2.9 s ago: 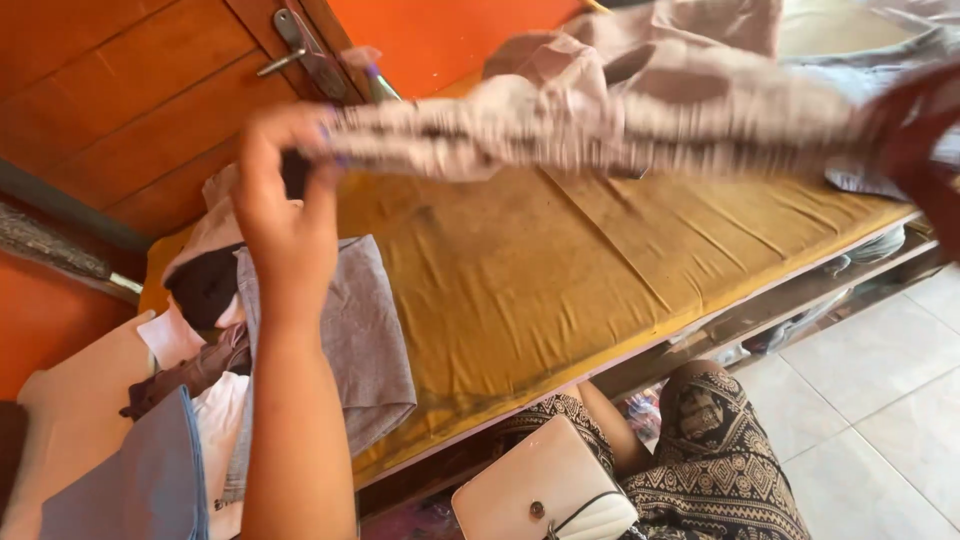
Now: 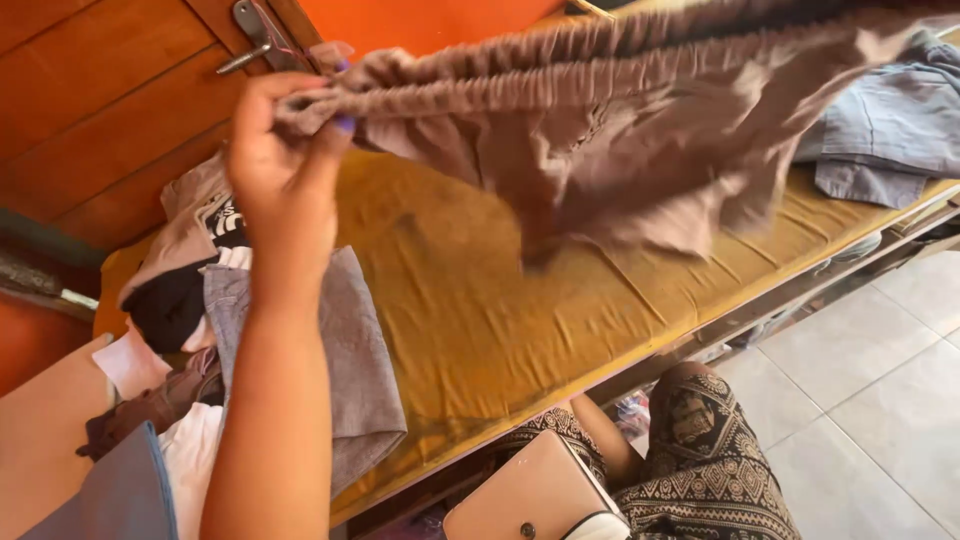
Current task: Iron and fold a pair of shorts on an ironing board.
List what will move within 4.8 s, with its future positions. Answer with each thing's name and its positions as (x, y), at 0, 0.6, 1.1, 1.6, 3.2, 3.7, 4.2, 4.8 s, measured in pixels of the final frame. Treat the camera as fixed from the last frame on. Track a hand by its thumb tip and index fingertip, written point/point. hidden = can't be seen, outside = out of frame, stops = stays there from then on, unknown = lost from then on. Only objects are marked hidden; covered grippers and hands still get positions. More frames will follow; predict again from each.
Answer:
beige drawstring shorts: (615, 143) (579, 299) (568, 295) (474, 285) (593, 372) (541, 221) (547, 314) (554, 332)
left hand: (349, 123)/(325, 103) (507, 433)/(498, 411) (533, 460)/(519, 442) (318, 430)/(316, 415) (358, 476)/(339, 443) (240, 242)/(238, 230) (405, 442)/(392, 421) (483, 391)/(466, 354)
right hand: (856, 317)/(834, 233) (673, 335)/(668, 303) (717, 217)/(724, 213) unknown

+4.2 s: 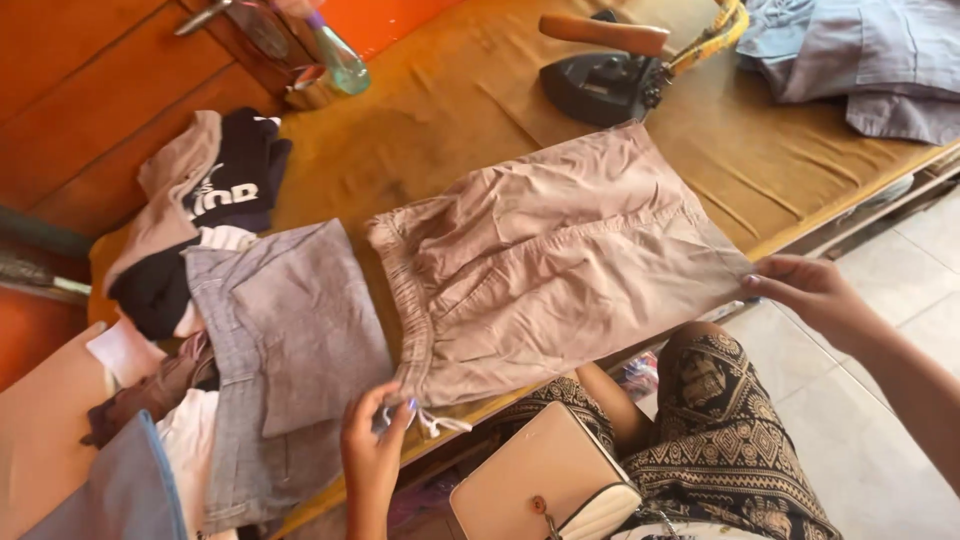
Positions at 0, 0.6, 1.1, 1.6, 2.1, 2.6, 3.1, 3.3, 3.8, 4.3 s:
beige drawstring shorts: (552, 270) (560, 289) (557, 288) (569, 282) (561, 270) (560, 274) (564, 256) (541, 274) (542, 257) (542, 252)
left hand: (409, 406)/(394, 385) (486, 354)/(466, 316) (472, 305)/(456, 278) (455, 255)/(437, 226) (382, 229)/(377, 236) (383, 233)/(376, 235) (521, 240)/(490, 202) (463, 253)/(437, 217) (508, 387)/(486, 331) (461, 340)/(459, 302)
right hand: (760, 283)/(747, 280) (618, 252)/(616, 216) (643, 186)/(636, 165) (640, 174)/(633, 163) (655, 122)/(655, 114) (638, 128)/(633, 130) (540, 248)/(530, 199) (570, 218)/(569, 170) (569, 291)/(555, 238) (532, 308)/(518, 255)

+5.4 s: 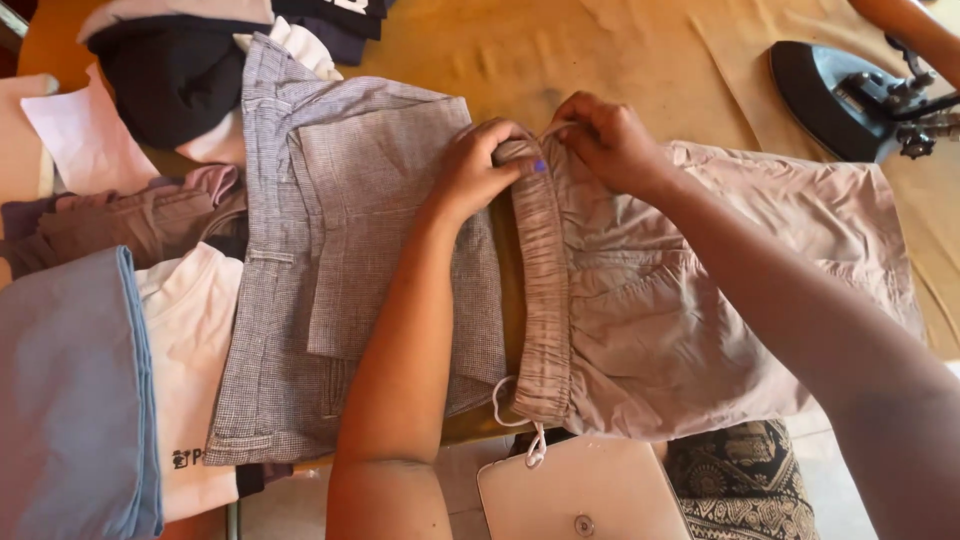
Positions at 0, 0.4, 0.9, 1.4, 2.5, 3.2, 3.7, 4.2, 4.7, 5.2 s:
beige drawstring shorts: (698, 293) (708, 294) (696, 295) (704, 311) (697, 306) (700, 319) (766, 321) (723, 316) (767, 332) (733, 308)
left hand: (541, 165)/(525, 143) (543, 152)/(515, 152) (542, 141)/(511, 151) (533, 163)/(510, 157) (527, 165)/(514, 162) (539, 184)/(527, 158) (652, 393)/(631, 322) (645, 399)/(623, 331) (643, 400)/(623, 334) (640, 444)/(639, 407)
right hand: (559, 135)/(556, 126) (681, 168)/(689, 153) (762, 156)/(771, 151) (861, 180)/(847, 176) (810, 240)/(821, 195) (847, 249)/(861, 213) (802, 375)/(827, 306) (858, 369)/(893, 306) (767, 416)/(792, 339) (885, 434)/(868, 417)

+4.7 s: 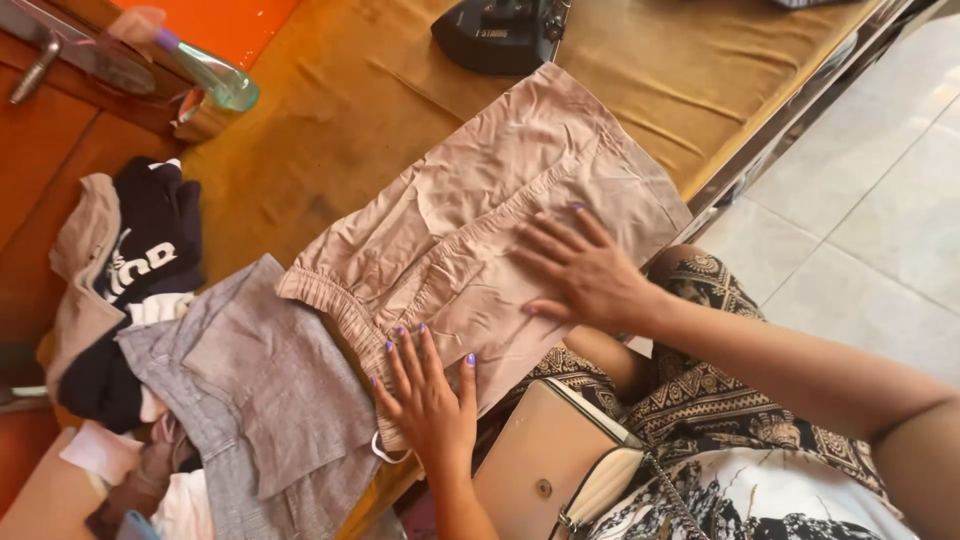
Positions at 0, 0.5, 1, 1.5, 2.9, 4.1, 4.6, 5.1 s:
beige drawstring shorts: (487, 255) (477, 249) (470, 251) (447, 271) (424, 299) (435, 269) (464, 267) (443, 281)
black iron with orange handle: (498, 30) (498, 30) (498, 30) (475, 27) (414, 215) (526, 308) (519, 126) (588, 179)
left hand: (468, 358)/(418, 327) (474, 394)/(450, 371) (429, 405)/(418, 411) (373, 415)/(378, 414) (374, 412)/(370, 410) (386, 332)/(383, 314) (447, 307)/(398, 283) (397, 415)/(370, 391)
right hand: (524, 312)/(507, 245) (675, 233)/(666, 227) (662, 224)/(671, 202) (477, 17)/outside (405, 187)/(403, 165) (535, 287)/(520, 271) (519, 81)/(534, 68) (605, 132)/(597, 117)

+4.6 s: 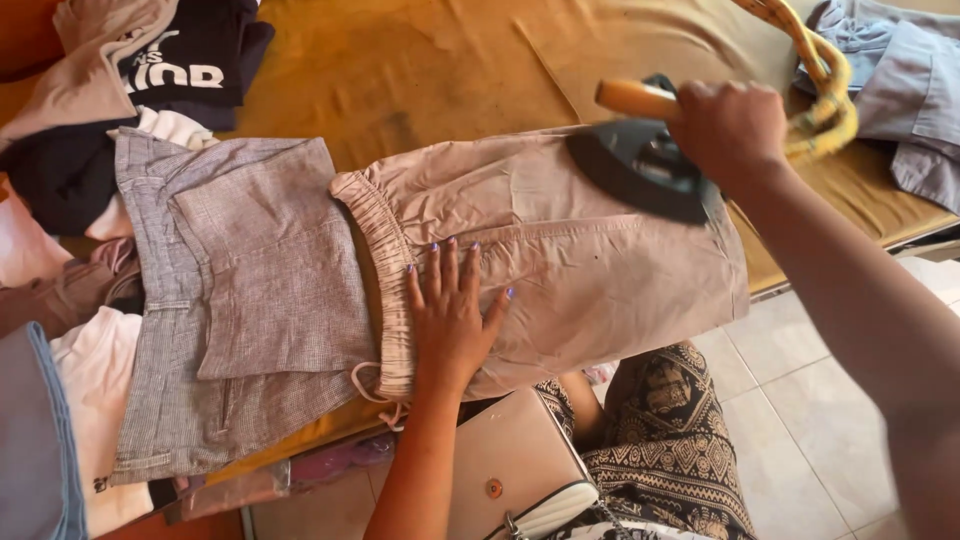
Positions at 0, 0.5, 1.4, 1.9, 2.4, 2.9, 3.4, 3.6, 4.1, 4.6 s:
beige drawstring shorts: (552, 262) (538, 267) (523, 287) (551, 266) (536, 270) (542, 270) (539, 278) (548, 275) (557, 256) (535, 251)
black iron with orange handle: (645, 158) (683, 238) (541, 250) (499, 360) (645, 335) (591, 244) (479, 217) (595, 279) (623, 137) (670, 282)
left hand: (507, 291)/(470, 244) (415, 373)/(396, 336) (404, 380)/(395, 367) (392, 384)/(390, 359) (452, 333)/(417, 289) (449, 346)/(421, 300) (431, 348)/(412, 304) (436, 354)/(416, 312) (411, 360)/(396, 338) (413, 377)/(393, 374)
right hand: (675, 118)/(695, 114) (732, 206)/(730, 189) (565, 221)/(563, 202) (522, 335)/(515, 316) (694, 318)/(685, 301) (613, 210)/(623, 199) (492, 179)/(495, 168) (624, 244)/(620, 229) (652, 94)/(664, 85) (720, 247)/(716, 237)

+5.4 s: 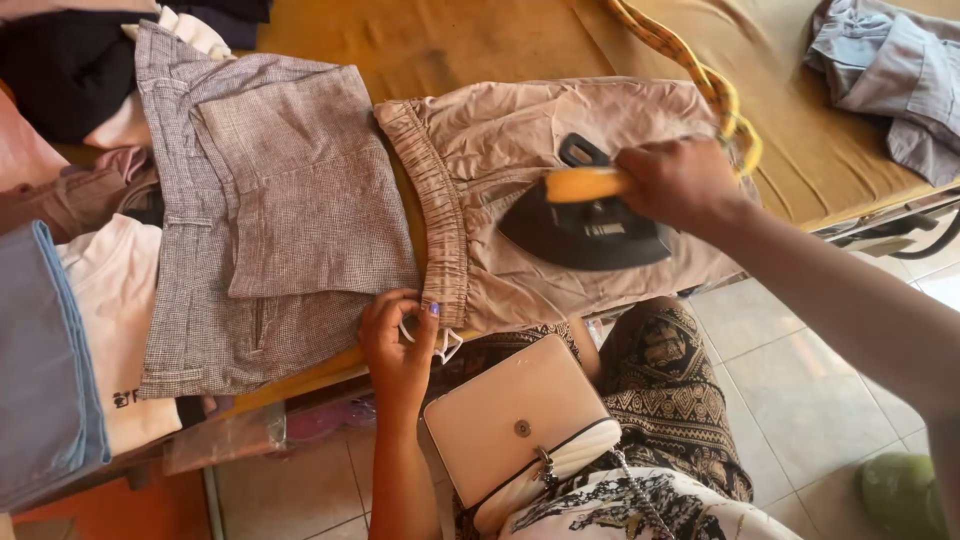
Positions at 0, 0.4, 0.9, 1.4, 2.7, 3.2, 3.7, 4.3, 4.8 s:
beige drawstring shorts: (570, 207) (571, 194) (573, 217) (574, 202) (579, 206) (603, 208) (617, 213) (585, 231) (576, 208)
black iron with orange handle: (585, 219) (551, 274) (515, 158) (502, 116) (690, 232) (676, 191) (686, 124) (699, 40) (699, 40)
left hand: (436, 309)/(421, 313) (434, 312)/(420, 315) (436, 314)/(423, 314) (428, 312)/(414, 312) (467, 304)/(455, 290) (468, 314)/(461, 303) (520, 228)/(512, 203) (423, 103)/(414, 95) (545, 215)/(522, 156)
right hand: (624, 185)/(630, 171) (584, 235)/(573, 224) (533, 113)/(541, 95) (514, 69)/(521, 55) (749, 186)/(759, 184) (730, 151)/(742, 143) unknown

